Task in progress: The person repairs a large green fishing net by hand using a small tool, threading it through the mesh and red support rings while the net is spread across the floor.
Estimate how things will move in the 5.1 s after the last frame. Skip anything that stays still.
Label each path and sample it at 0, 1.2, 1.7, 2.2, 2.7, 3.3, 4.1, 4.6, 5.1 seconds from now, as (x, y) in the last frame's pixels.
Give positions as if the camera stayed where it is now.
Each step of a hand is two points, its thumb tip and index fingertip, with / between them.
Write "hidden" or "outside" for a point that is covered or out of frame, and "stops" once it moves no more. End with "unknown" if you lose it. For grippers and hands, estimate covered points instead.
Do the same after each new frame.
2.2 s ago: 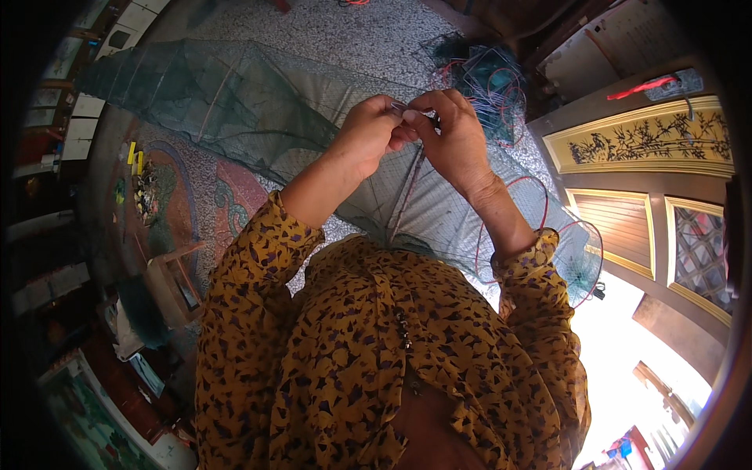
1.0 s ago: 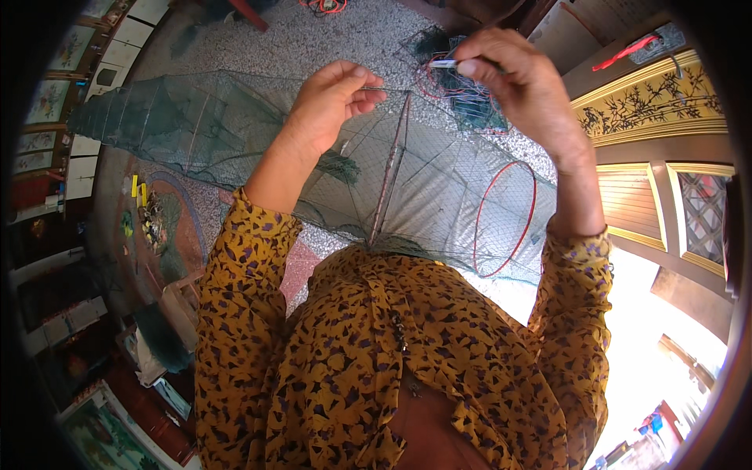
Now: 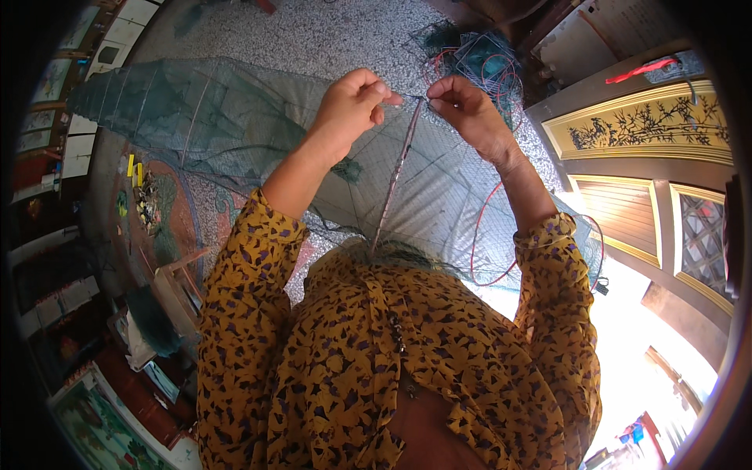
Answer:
long green fishing net trap with red rings: (347, 162) (347, 159) (316, 167) (303, 176) (380, 123) (394, 122) (392, 129) stops
small netting needle with dark twine: (452, 103) (648, 122) (540, 73) (490, 98) (546, 82) (592, 113) (446, 174) (424, 175) (436, 173)
left hand: (385, 84)/(386, 93) (423, 95)/(419, 91) (383, 79)/(373, 93) (426, 132)/(411, 150) (465, 182)/(453, 188) (432, 173)/(426, 182) (407, 149)/(405, 162) (390, 143)/(389, 155) (392, 132)/(397, 141)
right hand: (428, 100)/(426, 97) (665, 106)/(650, 89) (538, 89)/(539, 101) (484, 104)/(486, 110) (538, 98)/(545, 106) (601, 103)/(586, 103) (453, 184)/(450, 180) (418, 178)/(426, 169) (420, 172)/(424, 167)

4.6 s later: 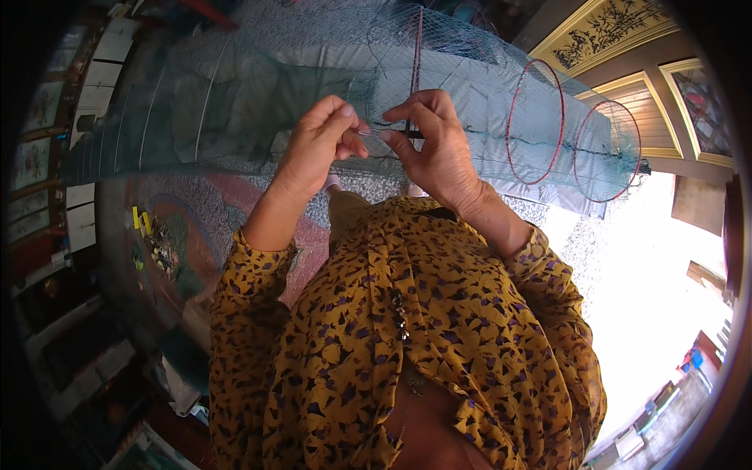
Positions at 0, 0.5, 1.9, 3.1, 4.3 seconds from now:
long green fishing net trap with red rings: (347, 94) (340, 90) (333, 94) (337, 97) (330, 94)
small netting needle with dark twine: (397, 133) (411, 127) hidden (388, 101) (390, 103)
left hand: (350, 109)/(354, 122) (347, 97)/(356, 105) (384, 108)/(391, 116) (355, 80)/(361, 88) (359, 102)/(367, 105)

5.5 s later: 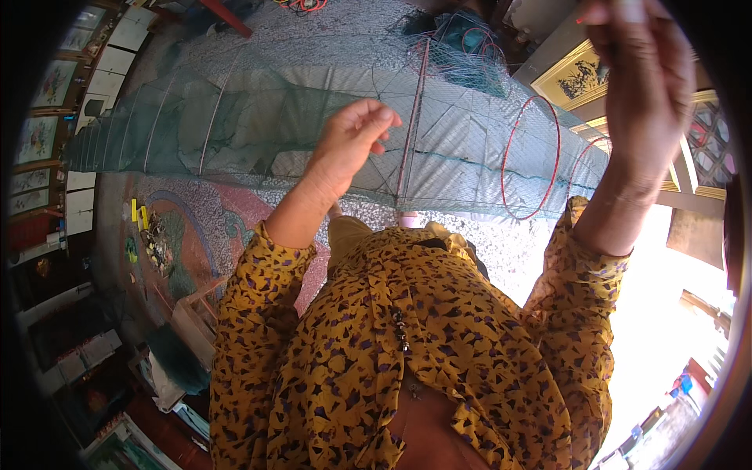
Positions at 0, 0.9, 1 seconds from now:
small netting needle with dark twine: hidden (453, 109) (415, 101)
left hand: (387, 112)/(392, 120) (390, 85)/(396, 95) (380, 83)/(386, 91)
right hand: (606, 24)/(587, 0) (431, 107)/(432, 96) (411, 104)/(415, 91)

